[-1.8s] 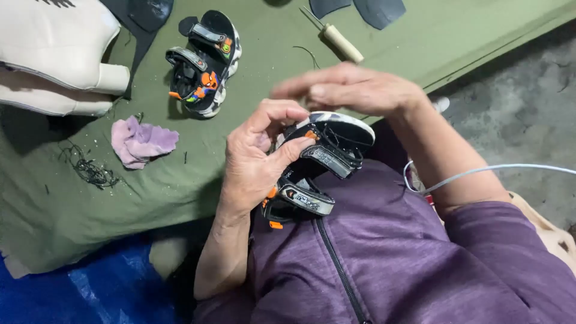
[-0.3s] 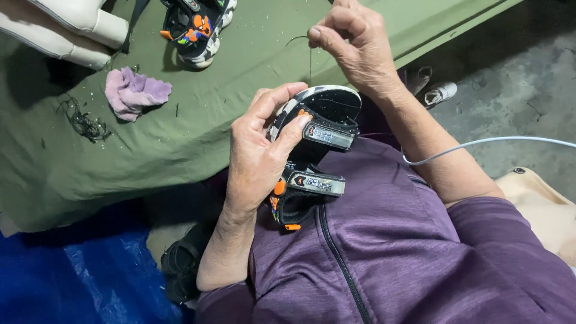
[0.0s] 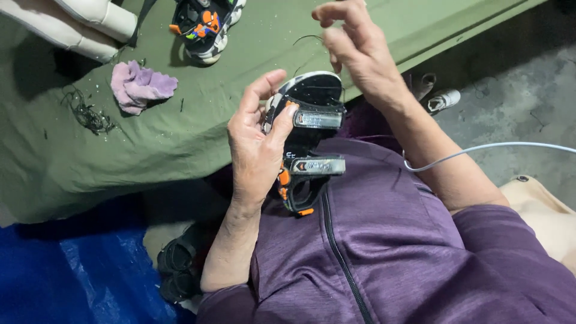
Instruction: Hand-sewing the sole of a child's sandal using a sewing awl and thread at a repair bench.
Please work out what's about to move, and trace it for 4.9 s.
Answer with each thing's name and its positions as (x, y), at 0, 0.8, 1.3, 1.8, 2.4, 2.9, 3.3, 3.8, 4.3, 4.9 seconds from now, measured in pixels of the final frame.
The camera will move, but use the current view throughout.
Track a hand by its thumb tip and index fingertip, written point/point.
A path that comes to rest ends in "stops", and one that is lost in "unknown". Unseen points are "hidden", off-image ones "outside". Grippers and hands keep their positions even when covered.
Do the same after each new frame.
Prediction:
child's black sandal with orange trim: (306, 142) (300, 148) (293, 151) (292, 151) (296, 149) (298, 149) (303, 145) (302, 143) (291, 126) (270, 39)
sewing awl with wooden handle: outside outside hidden hidden hidden hidden hidden hidden hidden (305, 21)
length of black sewing thread: (311, 37) (312, 45) (308, 69) (296, 84) (298, 83) (300, 83) (305, 84) (325, 65) (312, 62) (299, 27)
left hand: (293, 106)/(283, 76) (282, 96)/(287, 96) (266, 95)/(266, 100) (256, 90)/(256, 100) (255, 87)/(256, 97) (261, 85)/(256, 95) (290, 110)/(275, 98) (290, 101)/(287, 98) (267, 86)/(268, 85) outside
right hand: (325, 32)/(316, 17) (300, 107)/(291, 88) (298, 100)/(299, 102) (298, 99)/(301, 96) (313, 90)/(314, 88) (315, 87)/(319, 85) (312, 78)/(319, 74) (299, 49)/(296, 47) unknown

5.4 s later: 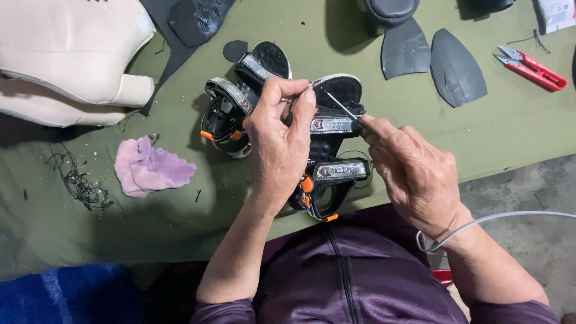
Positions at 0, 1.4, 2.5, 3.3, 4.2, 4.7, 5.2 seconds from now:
child's black sandal with orange trim: (329, 146) (340, 150) (333, 147) (359, 157) (371, 167) (366, 170) (342, 173)
sewing awl with wooden handle: (364, 124) (373, 132) (367, 130) (389, 140) (402, 145) (392, 169) (381, 193)
length of black sewing thread: (367, 180) (373, 164) (366, 156) (347, 107) (366, 115) (354, 127) (344, 115)
left hand: (309, 93)/(309, 92) (334, 115)/(323, 103) (318, 100)/(314, 96) (351, 121)/(342, 119) (378, 139)/(361, 130) (368, 156)/(340, 146) (336, 149)/(326, 130)
right hand: (376, 148)/(367, 120) (384, 153)/(379, 125) (373, 149)/(368, 120) (402, 162)/(394, 134) (408, 163)/(401, 133) (396, 182)/(387, 146) (365, 103)/(347, 103)

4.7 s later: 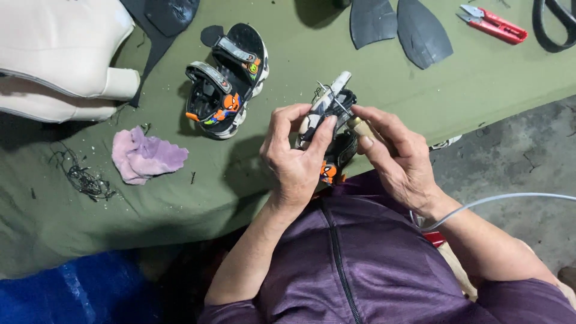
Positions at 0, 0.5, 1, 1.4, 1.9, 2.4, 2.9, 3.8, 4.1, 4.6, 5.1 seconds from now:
child's black sandal with orange trim: (333, 129) (312, 133) (302, 131) (293, 134) (298, 141) (293, 142) (283, 132) stops
sewing awl with wooden handle: (358, 126) (347, 146) (334, 151) (329, 143) (331, 150) (328, 143) (314, 130) (318, 135) (320, 132) (312, 129) (317, 133)
length of black sewing thread: (318, 90) (309, 80) (304, 88) (300, 80) (304, 92) (290, 93) (302, 78) (294, 84) (294, 84) (308, 87) (345, 74)
left hand: (334, 116)/(308, 109) (303, 111)/(293, 96) (296, 112)/(288, 100) (287, 113)/(280, 101) (293, 116)/(286, 105) (287, 115)/(280, 105) (273, 106)/(265, 99) (278, 102)/(271, 92) (280, 102)/(269, 91) (271, 100)/(258, 91) (277, 101)/(265, 92)
right hand: (362, 137)/(352, 106) (325, 66)/(311, 70) (305, 88)/(308, 89) (303, 70)/(305, 79) (305, 85)/(311, 86) (296, 98)/(293, 92) (309, 75)/(314, 73) (290, 87)/(296, 81) (299, 78)/(304, 76) (316, 89)/(315, 80) (380, 56)/(392, 69)

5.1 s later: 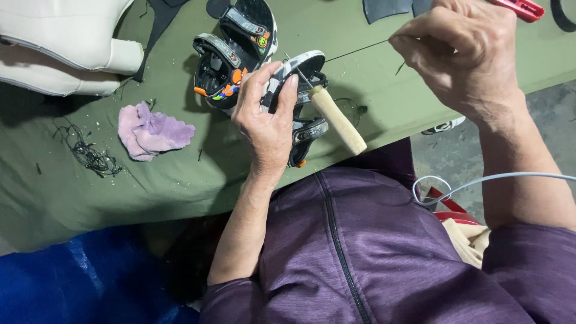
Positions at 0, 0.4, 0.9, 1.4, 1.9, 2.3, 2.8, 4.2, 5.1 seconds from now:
child's black sandal with orange trim: (300, 108) (305, 111) (317, 122) (322, 128) (328, 124) (324, 123) (321, 108) (313, 100) (314, 98)
sewing awl with wooden handle: (329, 110) (336, 120) (358, 147) (360, 158) (360, 154) (359, 147) (359, 134) (350, 118) (350, 118)
length of black sewing thread: (358, 50) (367, 63) (312, 86) (331, 97) (323, 90) (328, 91) (341, 104) (339, 100) (338, 99)
left hand: (290, 76)/(278, 66) (299, 83)/(287, 72) (330, 109)/(317, 99) (331, 122)/(322, 112) (334, 119)/(326, 106) (328, 120)/(321, 107) (325, 110)/(320, 106) (315, 101)/(310, 108) (316, 98)/(311, 110)
right hand: (396, 30)/(408, 44) (403, 56)/(412, 65) (384, 71)/(382, 37) (334, 95)/(328, 99) (314, 89)/(317, 94) (333, 82)/(340, 85) (348, 103)/(355, 105) (346, 115)/(346, 119) (352, 110)/(352, 114)

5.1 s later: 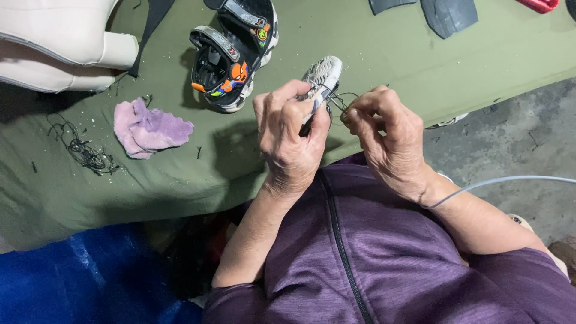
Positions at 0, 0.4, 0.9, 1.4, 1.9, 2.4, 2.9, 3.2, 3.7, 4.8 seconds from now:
child's black sandal with orange trim: (315, 97) (312, 94) (315, 95) (314, 96) (312, 97) (313, 97) (307, 97) (309, 95) (307, 96) (302, 96)
sewing awl with wooden handle: (353, 117) (350, 116) (349, 117) (348, 116) (345, 117) (350, 116) (357, 120) (350, 115) (372, 130) (362, 126)
length of black sewing thread: (340, 97) (336, 98) (328, 93) (325, 92) (319, 91) (318, 89) (330, 100) (297, 76) (299, 76) (324, 93)
left hand: (318, 96)/(312, 110) (312, 92)/(313, 104) (317, 90)/(318, 102) (313, 97)/(313, 105) (310, 100)/(311, 108) (313, 95)/(304, 98) (311, 91)/(281, 85) (310, 91)/(287, 92) (307, 92)/(288, 93) (300, 90)/(265, 77)
right hand: (354, 108)/(355, 112) (343, 114)/(350, 109) (349, 115)/(332, 95) (350, 120)/(333, 92) (342, 121)/(329, 96) (347, 123)/(328, 92) (350, 120)/(325, 89) (347, 117)/(327, 88) (353, 120)/(321, 86) (344, 125)/(333, 108)

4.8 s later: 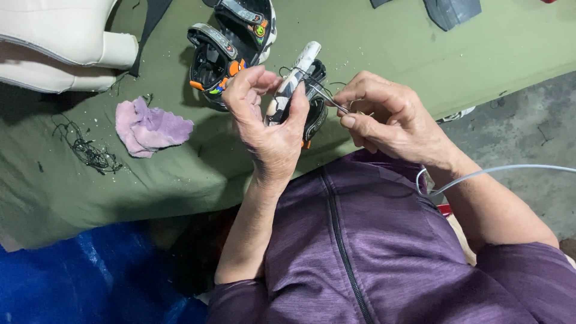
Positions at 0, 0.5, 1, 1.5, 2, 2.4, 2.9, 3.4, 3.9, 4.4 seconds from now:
sewing awl with wooden handle: (360, 120) (359, 120) (358, 122) (361, 101) (367, 72) (374, 52) (386, 17) stops
length of black sewing thread: (322, 87) (331, 85) (332, 91) (336, 81) (328, 56) (337, 93) (339, 50) (337, 72) (339, 50) (333, 45)
left hand: (297, 84)/(261, 71) (299, 82)/(267, 61) (297, 81)/(269, 64) (297, 77)/(282, 64) (294, 77)/(280, 71) (307, 87)/(283, 81) (317, 90)/(293, 90) (317, 93)/(294, 87) (311, 93)/(290, 83) (300, 86)/(284, 70)
right hand: (343, 120)/(332, 103) (350, 117)/(337, 104) (352, 125)/(338, 112) (347, 113)/(338, 84) (358, 85)/(347, 47) (373, 25)/outside (326, 91)/(331, 70) (334, 86)/(340, 86) (319, 126)/(325, 116) (325, 62)/(329, 42)

